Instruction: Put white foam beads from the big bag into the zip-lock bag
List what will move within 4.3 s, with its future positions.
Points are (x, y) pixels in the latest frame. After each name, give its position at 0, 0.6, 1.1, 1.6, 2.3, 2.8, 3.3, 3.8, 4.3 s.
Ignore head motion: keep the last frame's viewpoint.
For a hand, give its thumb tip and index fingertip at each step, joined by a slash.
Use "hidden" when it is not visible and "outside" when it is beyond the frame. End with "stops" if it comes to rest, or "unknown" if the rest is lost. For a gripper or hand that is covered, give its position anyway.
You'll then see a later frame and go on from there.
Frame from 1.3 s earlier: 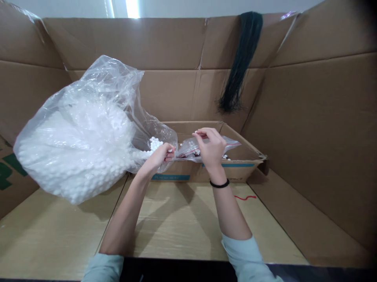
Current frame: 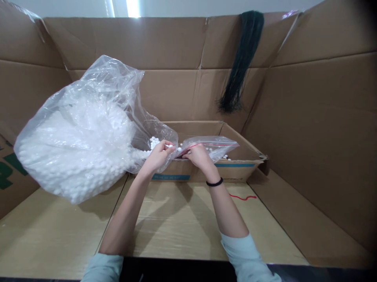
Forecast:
left hand: (175, 147)/(174, 148) (173, 147)/(174, 148) (175, 146)/(174, 149) (175, 146)/(174, 149) (173, 137)/(175, 150) (169, 133)/(167, 151) (168, 133)/(166, 152) (171, 134)/(166, 151) (177, 142)/(176, 158)
right hand: (185, 154)/(179, 154) (187, 151)/(181, 150) (191, 150)/(185, 149) (188, 151)/(183, 150) (183, 142)/(182, 142) (176, 141)/(172, 140) (173, 142)/(169, 143) (172, 144)/(169, 138) (175, 151)/(175, 148)

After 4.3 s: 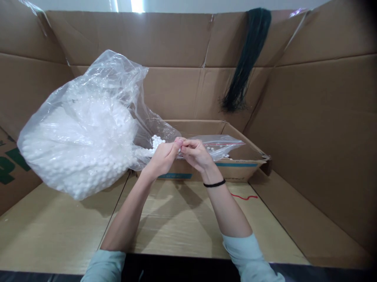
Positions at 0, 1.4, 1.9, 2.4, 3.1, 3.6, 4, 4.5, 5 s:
white foam bead: hidden hidden (169, 142) (176, 143) (179, 144) stops
left hand: (182, 141)/(180, 157) (165, 146)/(167, 138) (175, 143)/(170, 140) (182, 145)/(179, 141) (184, 145)/(182, 141) (187, 147)/(183, 142) (185, 146)/(183, 140) (187, 147)/(184, 140) (184, 144)/(184, 138)
right hand: (180, 149)/(179, 146) (198, 141)/(195, 145) (184, 154)/(176, 157) (188, 147)/(185, 149) (193, 152)/(185, 151) (190, 142)/(184, 141) (188, 142)/(183, 143) (187, 142)/(184, 143) (190, 143)/(187, 138)

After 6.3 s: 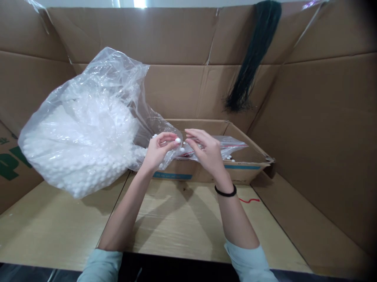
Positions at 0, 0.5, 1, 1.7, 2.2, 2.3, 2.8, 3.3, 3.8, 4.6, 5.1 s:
white foam bead: (178, 140) (180, 143) (179, 142) (186, 146) (188, 149) (188, 149) (187, 149) (186, 145) stops
left hand: (180, 143)/(178, 138) (182, 144)/(181, 140) (183, 145)/(182, 139) (190, 150)/(190, 143) (192, 152)/(191, 147) (192, 152)/(191, 147) (192, 150)/(193, 147) (189, 147)/(190, 142) (186, 146)/(189, 142) (189, 146)/(191, 141) (189, 146)/(190, 141)
right hand: (188, 141)/(181, 136) (181, 192)/(178, 195) unknown

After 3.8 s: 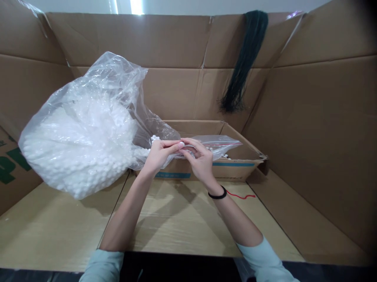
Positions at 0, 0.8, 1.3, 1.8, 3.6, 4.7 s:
left hand: (185, 145)/(187, 142) (187, 145)/(189, 141) (188, 145)/(189, 140) (187, 145)/(189, 139) (170, 154)/(174, 154) (184, 141)/(185, 141)
right hand: (182, 149)/(182, 140) (186, 146)/(184, 140) (187, 146)/(183, 142) (188, 146)/(186, 139) (183, 155)/(182, 156) (192, 146)/(190, 146)

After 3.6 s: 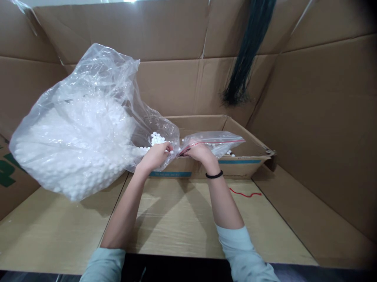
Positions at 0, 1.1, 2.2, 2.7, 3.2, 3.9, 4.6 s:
left hand: (169, 152)/(173, 152) (182, 139)/(183, 138) (180, 139)/(181, 136) (179, 139)/(180, 135) (180, 138)/(180, 133) (179, 137)/(179, 132) (188, 126)/(186, 126)
right hand: (183, 152)/(182, 154) (190, 144)/(188, 144) (181, 139)/(182, 139) (180, 137)/(181, 135) (179, 136)/(180, 134) (181, 134)/(182, 132) (207, 126)/(208, 125)

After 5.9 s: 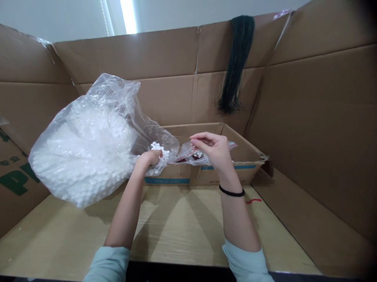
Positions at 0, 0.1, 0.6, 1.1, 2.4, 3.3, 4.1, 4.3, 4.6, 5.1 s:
white foam bead: hidden hidden (165, 138) (175, 143) (179, 147) (181, 141) hidden hidden hidden hidden
left hand: (160, 162)/(162, 159) (159, 161)/(162, 160) (166, 140)/(167, 139) (175, 144)/(179, 144) (177, 150)/(182, 146) (165, 146)/(165, 135) (160, 160)/(159, 163) (163, 160)/(160, 163) (164, 161)/(161, 164) (160, 150)/(158, 155)
right hand: (190, 141)/(190, 139) (189, 141)/(189, 139) (180, 145)/(180, 143) (180, 143)/(179, 145) (180, 148)/(184, 145) (185, 140)/(187, 139) (209, 153)/(198, 154) (189, 155)/(181, 157) (180, 162)/(178, 164) (186, 152)/(182, 155)

